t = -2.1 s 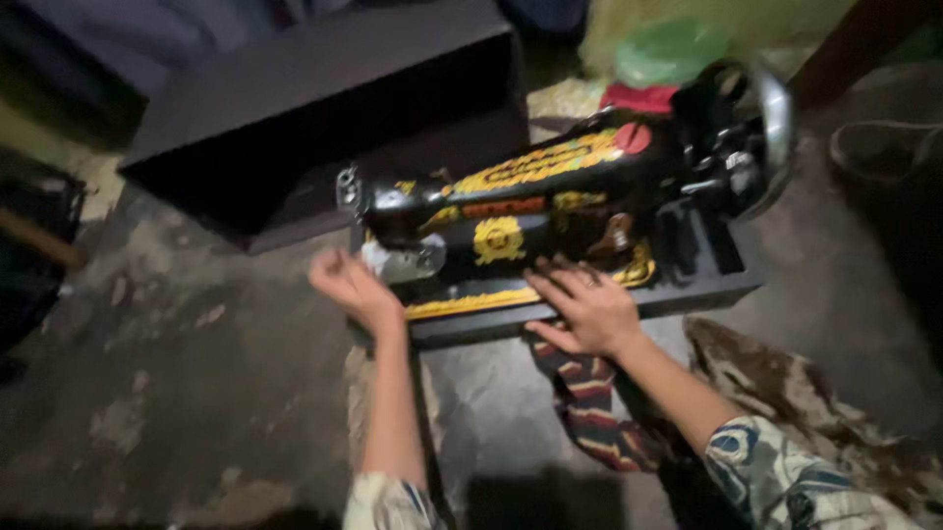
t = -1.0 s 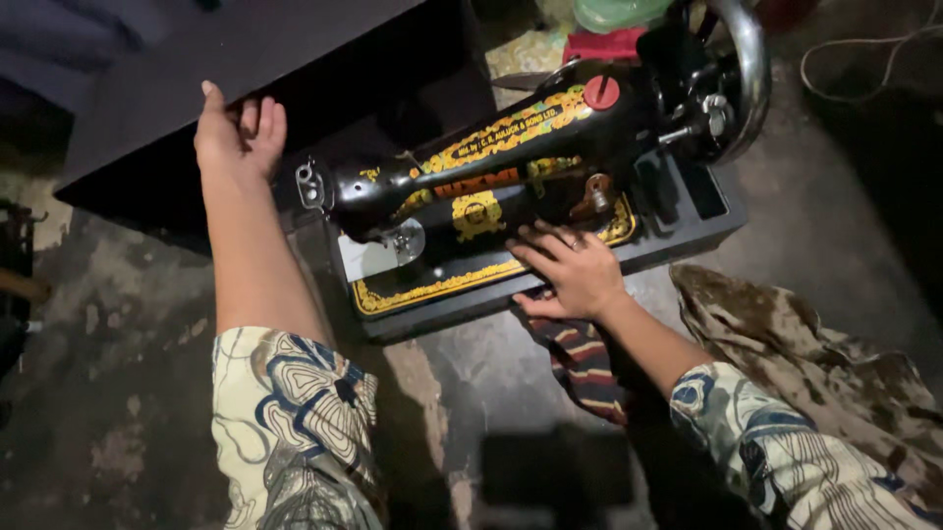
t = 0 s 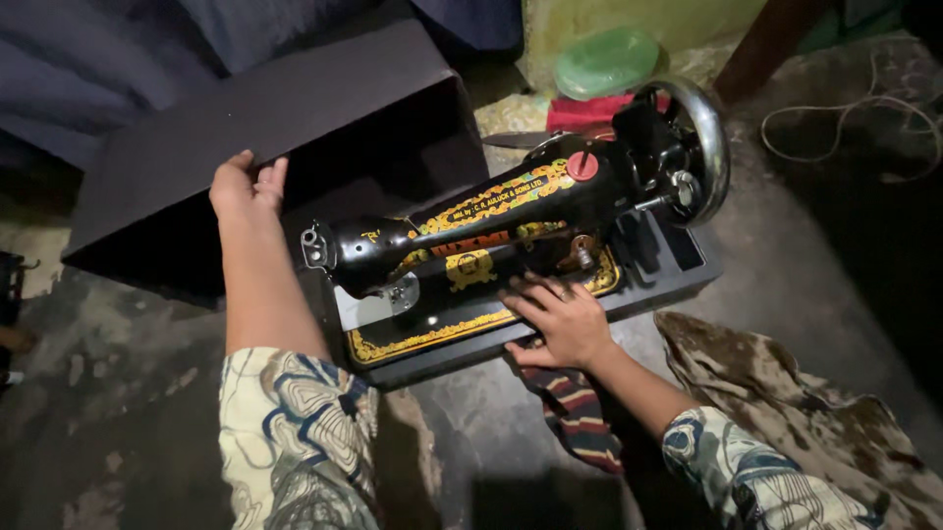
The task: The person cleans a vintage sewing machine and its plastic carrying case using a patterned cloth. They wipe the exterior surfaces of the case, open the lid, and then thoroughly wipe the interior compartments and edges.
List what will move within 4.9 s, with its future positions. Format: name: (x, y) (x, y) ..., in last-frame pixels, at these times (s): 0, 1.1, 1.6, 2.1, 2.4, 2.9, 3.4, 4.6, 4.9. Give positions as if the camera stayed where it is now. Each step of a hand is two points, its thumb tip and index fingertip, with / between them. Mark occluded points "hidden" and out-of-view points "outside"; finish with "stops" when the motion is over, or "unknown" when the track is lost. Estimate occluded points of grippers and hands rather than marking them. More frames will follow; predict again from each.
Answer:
dark grey plastic sewing machine cover: (280, 155) (195, 170) (185, 97) (259, 82) (251, 208) (457, 323) (471, 356) (484, 315) (533, 376)
striped sock cloth: (575, 412) (575, 412) (575, 412) (575, 412) (575, 412) (575, 412) (589, 394) (562, 306) (551, 353)
left hand: (247, 153)/(250, 149) (197, 150)/(191, 140) (228, 130)/(210, 109) (291, 147)/(282, 137) (307, 235)/(294, 231) (477, 387)/(464, 368) (508, 433)/(499, 429) (518, 435)/(513, 427) (541, 444)/(535, 439)
right hand: (507, 347)/(502, 295) (514, 362)/(520, 333) (541, 89)/(487, 145) (509, 55)/(499, 40) (584, 83)/(569, 57) (667, 324)/(632, 288) (567, 429)/(551, 412) (484, 301)/(482, 280) (477, 403)/(442, 377)

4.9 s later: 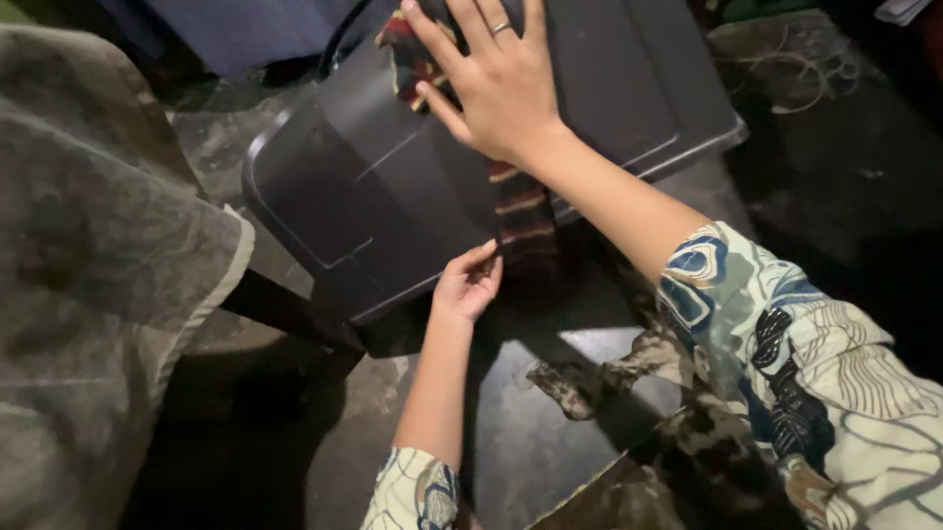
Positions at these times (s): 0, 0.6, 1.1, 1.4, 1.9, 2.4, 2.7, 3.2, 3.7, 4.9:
dark grey plastic sewing machine cover: (486, 147) (583, 192) (557, 244) (565, 257) (573, 229) (559, 239) (559, 248) (559, 248) (559, 248) (563, 257)
striped sock cloth: (508, 177) (605, 229) (581, 218) (615, 227) (604, 278) (620, 220) (597, 176) (585, 179) (571, 175) (676, 156)
left hand: (489, 246)/(485, 242) (469, 145)/(447, 118) (485, 201)/(496, 171) (476, 220)/(494, 192) (479, 216)/(495, 204) (485, 212)/(501, 180) (623, 214)/(622, 198) (593, 16)/(584, 57) outside/(574, 28) (511, 114)/(508, 119)
right hand: (440, 80)/(420, 6) (564, 128)/(553, 94) (532, 118)/(518, 114) (585, 109)/(582, 100) (548, 191)/(559, 174) (622, 77)/(620, 105) (642, 8)/(600, 38) (590, 130)/(558, 90) (591, 166)/(535, 118) (641, 149)/(636, 101)

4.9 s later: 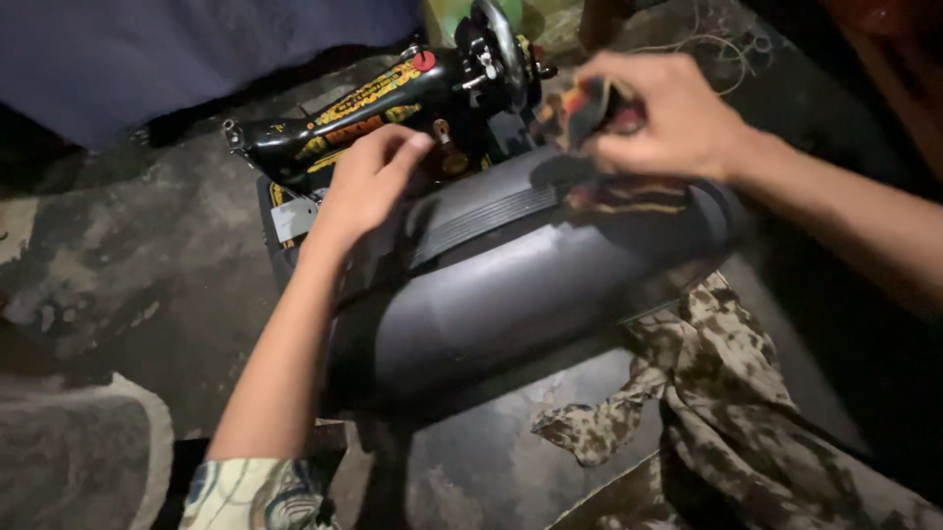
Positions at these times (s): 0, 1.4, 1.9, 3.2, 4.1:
dark grey plastic sewing machine cover: (523, 280) (528, 258) (515, 265) (500, 280) (552, 277)
striped sock cloth: (607, 147) (530, 162) (532, 166) (611, 215) (651, 206)
left hand: (425, 147)/(425, 152) (361, 157)/(376, 160) (426, 149)/(432, 161) (551, 133)/(541, 118) (353, 202)/(352, 195)
right hand: (570, 154)/(551, 105) (525, 167)/(541, 159) (553, 175)/(543, 150) (585, 136)/(568, 108) (596, 170)/(615, 150)

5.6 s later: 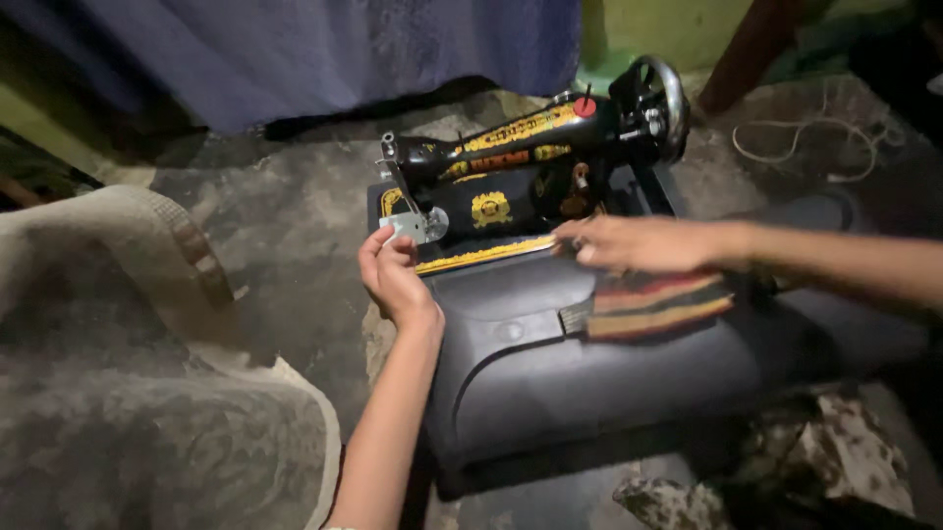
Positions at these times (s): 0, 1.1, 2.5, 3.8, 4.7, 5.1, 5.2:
dark grey plastic sewing machine cover: (656, 346) (632, 341) (650, 337) (722, 379) (670, 310) (674, 320) (679, 347)
striped sock cloth: (648, 299) (495, 273) (756, 235) (625, 333) (669, 422) (613, 371) (608, 330)
left hand: (398, 251)/(389, 228) (418, 237)/(422, 223) (403, 278)/(421, 282) (444, 264)/(478, 283) (409, 267)/(431, 278) (415, 264)/(419, 269) (428, 259)/(432, 263)
right hand: (570, 260)/(542, 236) (532, 236)/(535, 223) (732, 213)/(744, 208) (646, 420)/(589, 287) (724, 417)/(719, 419) (670, 420)/(639, 370) (635, 372)/(604, 316)

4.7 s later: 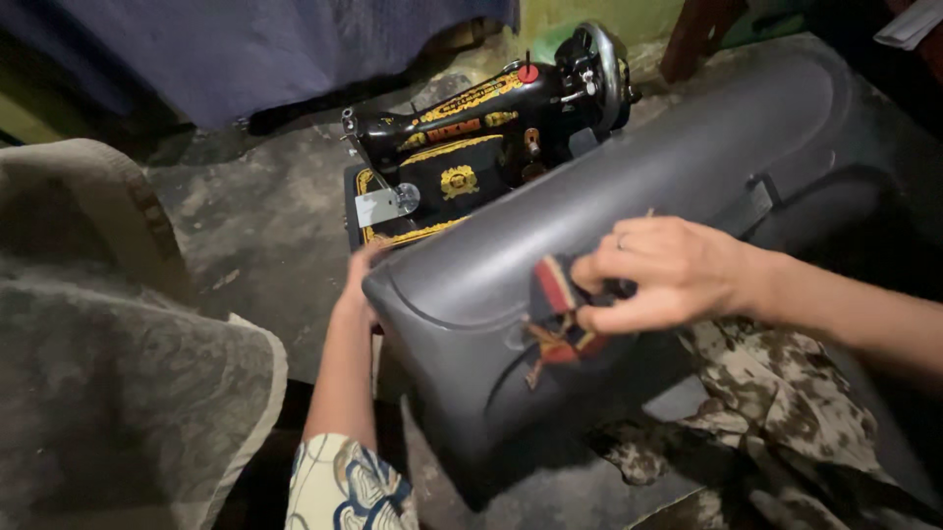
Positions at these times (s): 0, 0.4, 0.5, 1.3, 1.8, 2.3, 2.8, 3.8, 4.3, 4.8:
dark grey plastic sewing machine cover: (619, 250) (617, 257) (621, 280) (605, 275) (597, 274) (612, 254) (614, 250) (607, 245) (597, 248) (607, 249)
striped sock cloth: (557, 317) (525, 288) (523, 256) (645, 173) (642, 183) (669, 176) (653, 173) (657, 159) (832, 214) (869, 284)
left hand: (376, 236)/(400, 245) (376, 230)/(383, 235) (386, 224)/(392, 228) (377, 204)/(379, 230) (494, 178)/(475, 187) (619, 148)/(599, 164) (614, 147)/(595, 165) (612, 146)/(596, 162) (606, 145)/(588, 163) (605, 146)/(587, 163)
right hand: (603, 308)/(592, 307) (577, 324)/(545, 284) (549, 290)/(516, 244) (635, 178)/(647, 129) (634, 200)/(650, 149) (691, 186)/(687, 151) (678, 180)/(669, 140) (654, 163)/(655, 132) (790, 236)/(817, 195) (845, 287)/(912, 245)

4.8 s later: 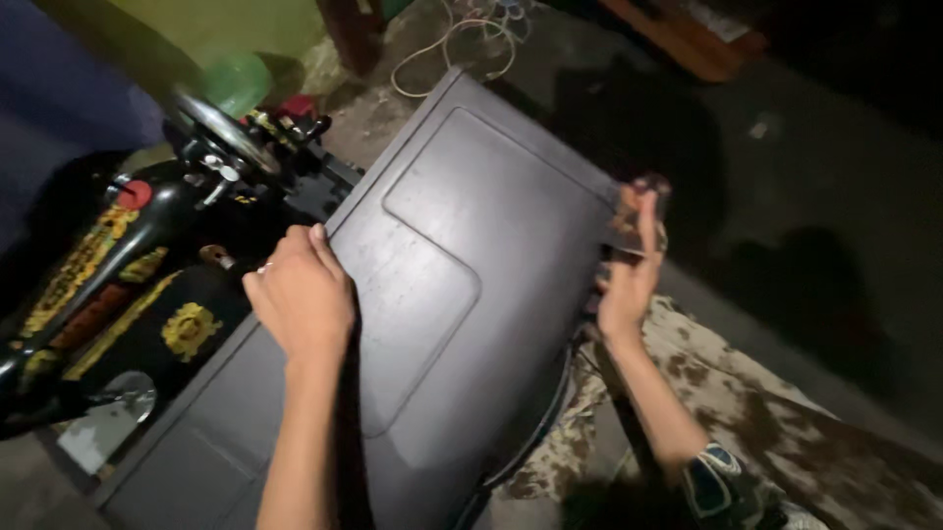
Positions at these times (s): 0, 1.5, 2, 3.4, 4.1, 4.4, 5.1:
dark grey plastic sewing machine cover: (398, 324) (402, 340) (384, 343) (403, 353) (388, 347) (399, 358) (383, 347)
striped sock cloth: (631, 224) (416, 210) (288, 317) (368, 272) (406, 200) (317, 323) (305, 315)
left hand: (317, 225)/(316, 248) (208, 354)/(187, 360) (148, 390)/(156, 397) (146, 388)/(170, 405) (162, 386)/(143, 374) (162, 380)/(154, 376) (168, 373)/(175, 383)
right hand: (616, 233)/(639, 174) (387, 252)/(381, 187) (294, 353)/(252, 336) (339, 347)/(321, 287) (360, 256)/(354, 202) (293, 388)/(269, 349) (282, 392)/(257, 334)

